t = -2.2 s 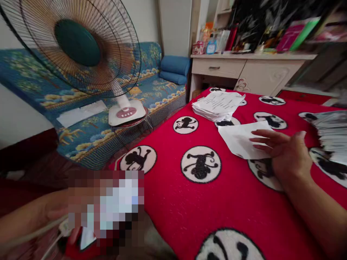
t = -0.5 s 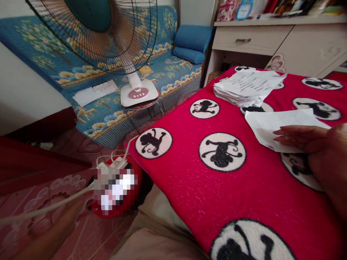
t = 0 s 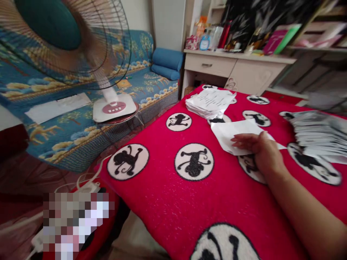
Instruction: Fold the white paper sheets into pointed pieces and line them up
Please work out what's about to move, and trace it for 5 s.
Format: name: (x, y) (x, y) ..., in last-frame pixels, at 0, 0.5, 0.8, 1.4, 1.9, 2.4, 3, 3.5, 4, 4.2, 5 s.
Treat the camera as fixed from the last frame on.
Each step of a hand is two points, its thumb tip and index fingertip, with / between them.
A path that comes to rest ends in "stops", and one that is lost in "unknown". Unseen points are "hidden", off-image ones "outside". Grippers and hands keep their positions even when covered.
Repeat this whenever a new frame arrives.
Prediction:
white printed paper sheet: (239, 136) (248, 134) (244, 136) (249, 130) (250, 171) (257, 158) (253, 152) (245, 155) (251, 136) (246, 139) (254, 137)
right hand: (261, 132)/(236, 137) (262, 130)/(241, 135) (257, 135)/(257, 131) (251, 156)/(265, 131) (270, 190)/(254, 171) (280, 182)/(267, 172) (256, 170)/(253, 149) (258, 156)/(264, 150) (271, 133)/(270, 138) (265, 137)/(267, 140) (287, 137)/(292, 145)

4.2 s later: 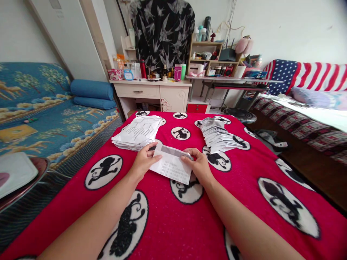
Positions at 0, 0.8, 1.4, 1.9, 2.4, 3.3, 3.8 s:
white printed paper sheet: (171, 162) (175, 160) (162, 166) (173, 184) (184, 176) (186, 178) (186, 180)
left hand: (164, 155)/(157, 144) (162, 157)/(159, 145) (157, 151)/(155, 145) (170, 164)/(171, 152) (171, 175)/(175, 175) (178, 179)/(179, 172) (179, 182)/(176, 165)
right hand: (181, 156)/(185, 157) (190, 154)/(197, 157) (177, 165)/(177, 156) (181, 163)/(182, 157) (190, 156)/(189, 153) (186, 186)/(188, 175) (183, 171)/(184, 156)

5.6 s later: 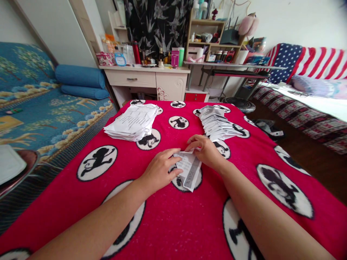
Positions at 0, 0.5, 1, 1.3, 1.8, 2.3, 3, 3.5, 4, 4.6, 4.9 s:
white printed paper sheet: (189, 169) (188, 170) (184, 160) (171, 138) (177, 143) (177, 154) (177, 156) (178, 156) (176, 155) (175, 151) (175, 152)
left hand: (181, 170)/(184, 160) (181, 170)/(185, 163) (176, 161)/(179, 156) (166, 146)/(164, 140) (174, 158)/(177, 151) (171, 158)/(168, 138) (172, 159)/(174, 151) (174, 159)/(176, 154) (169, 156)/(168, 134) (159, 153)/(167, 156) (167, 161)/(168, 158)
right hand: (196, 150)/(186, 151) (192, 154)/(191, 149) (186, 145)/(186, 138) (181, 143)/(180, 139) (188, 141)/(191, 137) (188, 151)/(186, 146) (186, 150)/(179, 148) (182, 152)/(183, 145) (186, 154)/(188, 152) (193, 155)/(187, 155) (186, 157)/(186, 158)

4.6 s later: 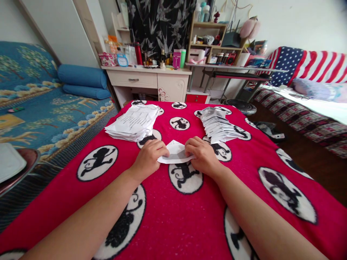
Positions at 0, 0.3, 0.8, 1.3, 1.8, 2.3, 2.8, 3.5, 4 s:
white printed paper sheet: (176, 152) (176, 153) (175, 151) (176, 152) (176, 151) (176, 150) (171, 145) (172, 153) (174, 154)
left hand: (160, 154)/(168, 157) (168, 162)/(169, 159) (167, 154)/(163, 157) (161, 154)/(157, 155) (167, 157)/(169, 157) (162, 152)/(169, 153) (162, 146)/(163, 143) (171, 150)/(168, 161) (173, 153)/(170, 162)
right hand: (194, 156)/(188, 156) (187, 158)/(187, 159) (187, 151)/(190, 153) (193, 150)/(193, 149) (194, 153)/(188, 152) (188, 156)/(185, 152) (178, 157)/(186, 164) (170, 156)/(174, 160) (175, 155)/(173, 160)

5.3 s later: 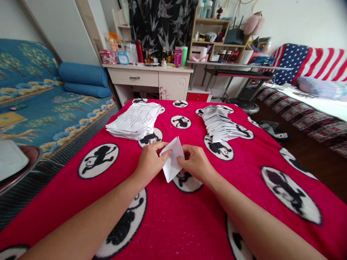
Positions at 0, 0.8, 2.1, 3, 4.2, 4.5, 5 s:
white printed paper sheet: (172, 158) (172, 152) (175, 145) (175, 151) (176, 156) (173, 159) (171, 160)
left hand: (171, 151)/(172, 147) (164, 149)/(171, 148) (166, 140)/(166, 132) (171, 149)/(165, 142) (176, 151)/(172, 149) (177, 149)/(176, 149) (174, 149)/(173, 151)
right hand: (179, 157)/(182, 160) (187, 154)/(174, 149) (178, 149)/(183, 150) (180, 148)/(181, 142) (183, 148)/(179, 149) (180, 150)/(177, 151) (178, 151)/(175, 152)

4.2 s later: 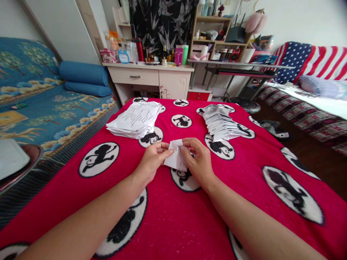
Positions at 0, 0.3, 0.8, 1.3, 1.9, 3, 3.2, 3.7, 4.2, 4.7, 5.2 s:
white printed paper sheet: (176, 155) (173, 158) (171, 159) (173, 159) (174, 151) (178, 151) (178, 151) (176, 154) (174, 161) stops
left hand: (177, 150)/(172, 148) (178, 148)/(177, 148) (175, 148)/(173, 150) (171, 142)/(173, 151) (169, 142)/(166, 141) (174, 150)/(174, 140) (174, 151)/(174, 139) (174, 149)/(174, 142) (175, 150)/(175, 147) (173, 152)/(172, 149) (169, 147)/(174, 142)
right hand: (183, 147)/(180, 147) (180, 149)/(177, 150) (178, 150)/(175, 151) (176, 152)/(178, 147) (178, 151)/(181, 151) (181, 149)/(180, 140) (182, 148)/(181, 139) (177, 151)/(179, 142) (180, 149)/(178, 152) (178, 151)/(174, 152) (178, 151)/(175, 151)

